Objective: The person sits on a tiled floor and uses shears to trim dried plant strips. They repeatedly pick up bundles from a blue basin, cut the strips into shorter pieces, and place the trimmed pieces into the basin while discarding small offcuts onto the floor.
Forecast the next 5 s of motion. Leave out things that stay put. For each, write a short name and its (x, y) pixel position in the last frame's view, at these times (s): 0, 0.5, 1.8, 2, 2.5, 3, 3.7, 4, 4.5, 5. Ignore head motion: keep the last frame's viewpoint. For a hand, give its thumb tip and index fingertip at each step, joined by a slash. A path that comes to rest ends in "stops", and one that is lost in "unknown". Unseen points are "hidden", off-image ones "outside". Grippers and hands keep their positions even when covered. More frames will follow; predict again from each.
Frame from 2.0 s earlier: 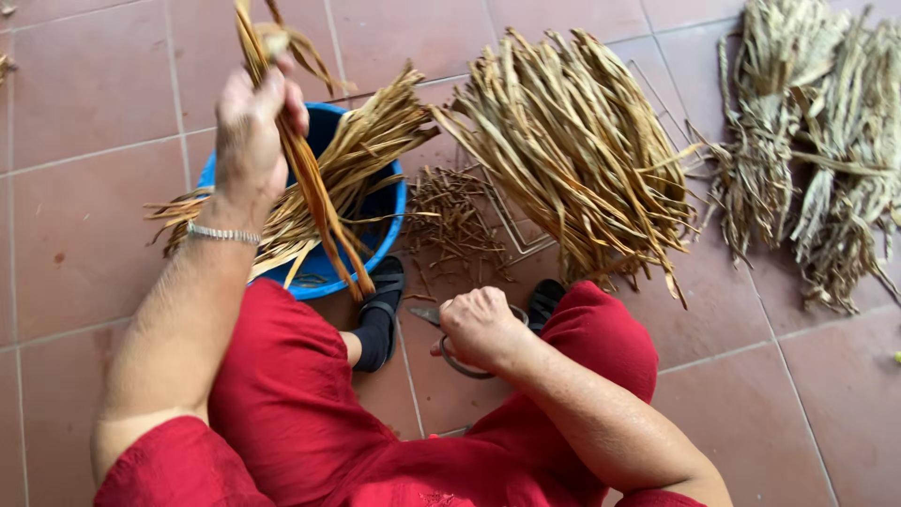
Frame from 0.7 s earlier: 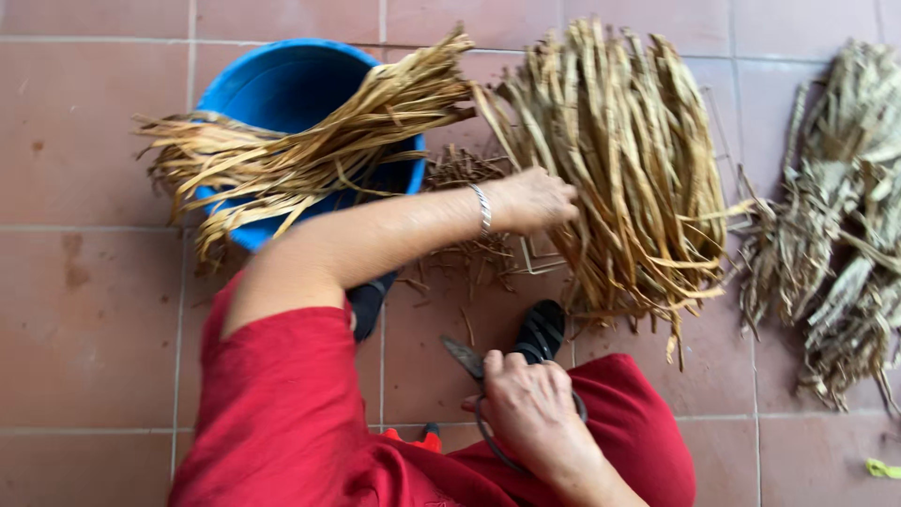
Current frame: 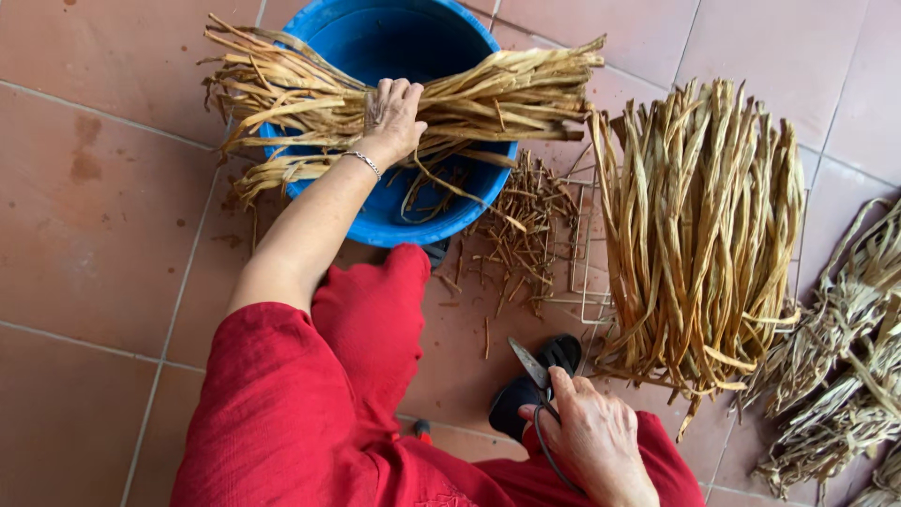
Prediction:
black metal shears: (548, 389) (539, 384) (615, 399) (593, 378) (584, 352) (571, 350) (533, 330) (543, 346) (540, 347) (599, 329)
small bunch of dried plant strips: hidden hidden (614, 357) (593, 325) (579, 309) (561, 284) (532, 262) (536, 271) (538, 283) (509, 310)
left hand: (426, 127)/(422, 91) (451, 88)/(443, 82) (567, 275)/(557, 285) (573, 308)/(574, 286) (574, 323)/(581, 301) (567, 248)/(579, 249) (578, 223)/(597, 191) (582, 236)/(597, 233) (589, 267)/(588, 250) (576, 282)/(583, 267)
right hand: (527, 408)/(554, 369) (519, 411)/(545, 363) (578, 380)/(582, 340) (555, 362)/(574, 316) (544, 343)/(581, 297) (551, 330)/(573, 297) (505, 331)/(514, 289) (511, 350)/(515, 309) (505, 357)/(509, 313) (606, 363)/(583, 285)

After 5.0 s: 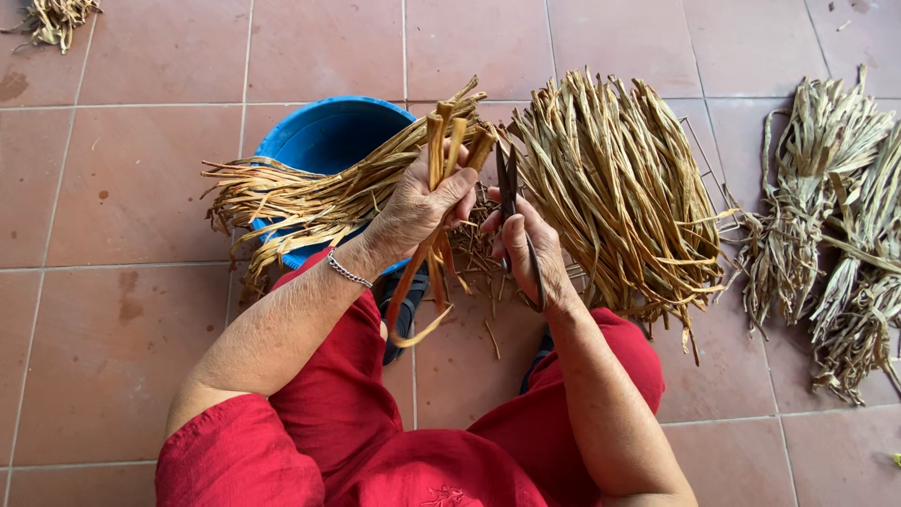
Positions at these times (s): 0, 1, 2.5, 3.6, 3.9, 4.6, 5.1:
black metal shears: (510, 208) (506, 220) (548, 206) (621, 198) (552, 249) (483, 345) (485, 313)
small bunch of dried plant strips: (439, 211) (450, 223) (470, 252) (520, 210) (448, 193) (421, 182) (428, 173)
left hand: (468, 171)/(472, 165) (483, 194)/(489, 190) (508, 253)/(512, 258) (471, 207)/(510, 241) (421, 127)/(441, 137) (403, 88)/(421, 93) (457, 138)/(456, 132)
right hand: (513, 218)/(495, 192) (497, 224)/(494, 200) (509, 213)/(525, 181) (585, 196)/(598, 177) (514, 276)/(518, 254) (475, 355)/(466, 337) (475, 361)/(466, 295)

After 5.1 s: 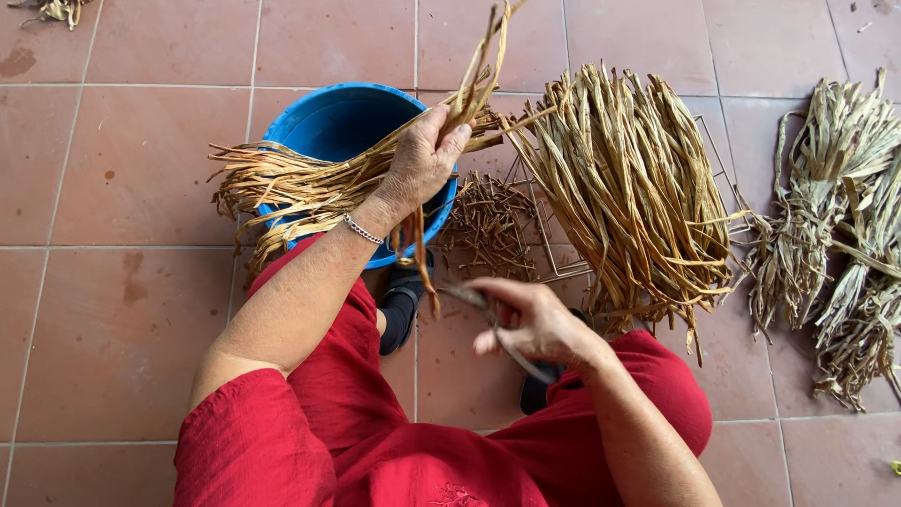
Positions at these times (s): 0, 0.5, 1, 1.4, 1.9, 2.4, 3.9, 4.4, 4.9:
black metal shears: (489, 307) (549, 245) (595, 212) (593, 214) (604, 219) (542, 233) (527, 360) (540, 394) (545, 391)
small bunch of dried plant strips: (436, 162) (473, 205) (462, 197) (440, 190) (440, 191) (434, 174) hidden (666, 212) hidden
left hand: (467, 128)/(466, 121) (500, 204)/(502, 192) (494, 196)/(498, 183) (466, 194)/(471, 178) (465, 193)/(473, 184) (458, 168)/(466, 176) unknown
right hand: (477, 355)/(470, 288) (523, 248)/(551, 208) (594, 220)/(573, 214) (599, 215)/(573, 209) (621, 212)/(578, 214) (549, 238)/(520, 231) (499, 372)/(536, 365) (512, 410)/(551, 399) (534, 407)/(557, 392)

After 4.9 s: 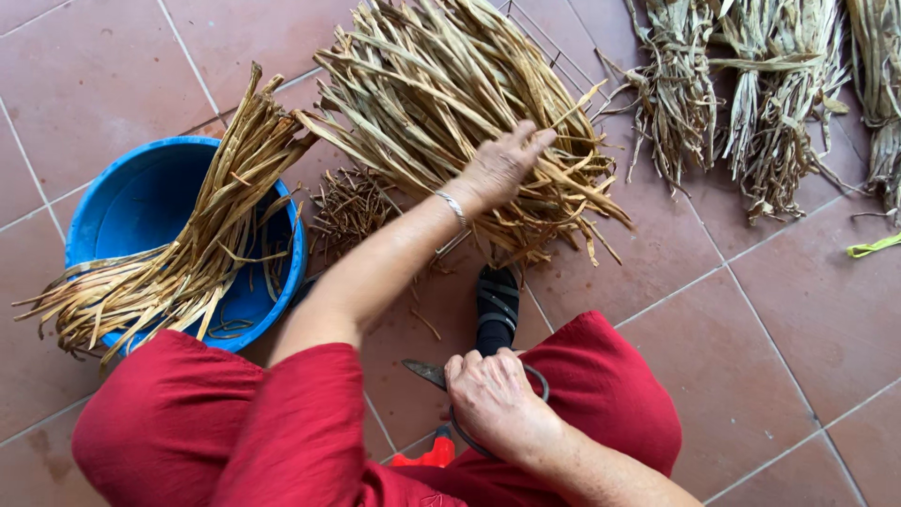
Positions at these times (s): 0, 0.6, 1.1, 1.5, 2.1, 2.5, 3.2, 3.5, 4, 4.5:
black metal shears: (455, 383) (434, 333) (422, 312) (418, 317) (421, 315) (350, 290) (318, 200) (348, 172) (357, 173) (349, 195)
small bunch of dried plant strips: hidden hidden hidden hidden (254, 212) (131, 179) (256, 264) (279, 256) (287, 260) (313, 277)
left hand: (516, 158)/(548, 135) (206, 179)/(209, 174) (261, 207)/(242, 176) (280, 210)/(262, 186) (285, 211)/(270, 201) (137, 156)/(149, 158) (270, 262)/(264, 247) (283, 271)/(284, 251) (303, 288)/(287, 232) (320, 300)/(325, 261)
right hand: (450, 404)/(466, 378) (442, 358)/(430, 321) (423, 338)/(413, 295) (424, 343)/(411, 298) (420, 342)/(411, 298) (344, 317)/(341, 273) (285, 231)/(296, 197) (312, 191)/(329, 161) (320, 188)/(333, 175) (320, 192)/(318, 184)

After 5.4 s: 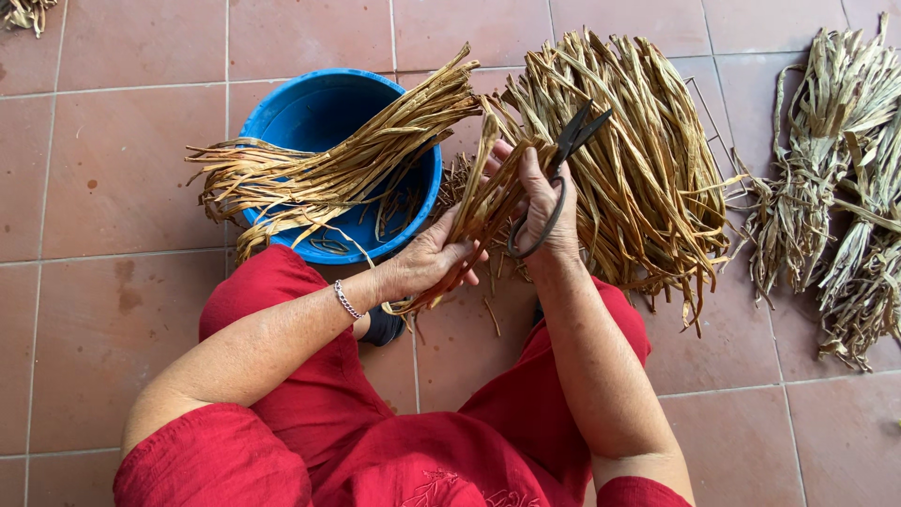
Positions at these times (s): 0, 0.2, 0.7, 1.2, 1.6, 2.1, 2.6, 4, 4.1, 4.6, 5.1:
black metal shears: (555, 169) (537, 169) (640, 166) (662, 166) (606, 186) (529, 268) (597, 226) (483, 219) stops
small bunch of dried plant strips: (472, 218) (476, 227) (518, 227) (529, 220) (516, 256) (426, 216) (392, 155) (403, 182) stops
left hand: (474, 245)/(482, 200) (476, 262)/(489, 219) (471, 266)/(483, 251) (463, 270)/(463, 241) (440, 231)/(469, 240) (392, 151)/(403, 151) (402, 119)/(404, 122) (433, 167)/(448, 168) (436, 170)/(449, 164) (435, 175)/(439, 160) (442, 185)/(439, 156)
right hand: (530, 150)/(521, 141) (515, 157)/(505, 146) (649, 139)/(636, 135) (681, 148)/(647, 156) (610, 186)/(581, 177) (506, 284)/(499, 274) (574, 207)/(560, 196) (473, 225)/(470, 204) (467, 225)/(468, 208) (466, 224)/(464, 218) (467, 225)/(469, 225)

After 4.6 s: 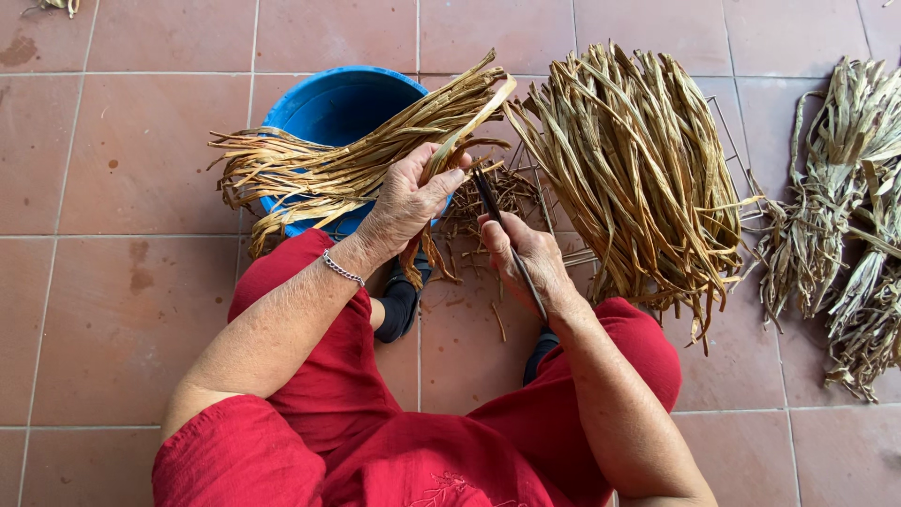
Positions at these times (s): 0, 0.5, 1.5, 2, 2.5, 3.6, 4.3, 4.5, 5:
black metal shears: (498, 223) (500, 220) (501, 221) (522, 209) (486, 216) (551, 187) (600, 258) (537, 344) (553, 377)
small bunch of dried plant strips: (428, 180) (431, 185) (431, 187) (415, 181) (412, 180) (381, 189) (417, 187) (454, 104) (671, 139)
left hand: (461, 175)/(466, 161) (467, 186)/(467, 157) (462, 177)/(459, 182) (437, 153)/(440, 178) (414, 149)/(430, 181) (364, 169)/(384, 197) (436, 165)/(442, 168) (474, 46)/(475, 63) (725, 162)/(723, 173)
right hand: (489, 226)/(485, 221) (490, 227)/(489, 228) (492, 225)/(486, 213) (516, 205)/(504, 217) (512, 198)/(457, 216) (599, 177)/(517, 188) (591, 263)/(566, 263) (513, 347)/(543, 338) (537, 396)/(557, 371)

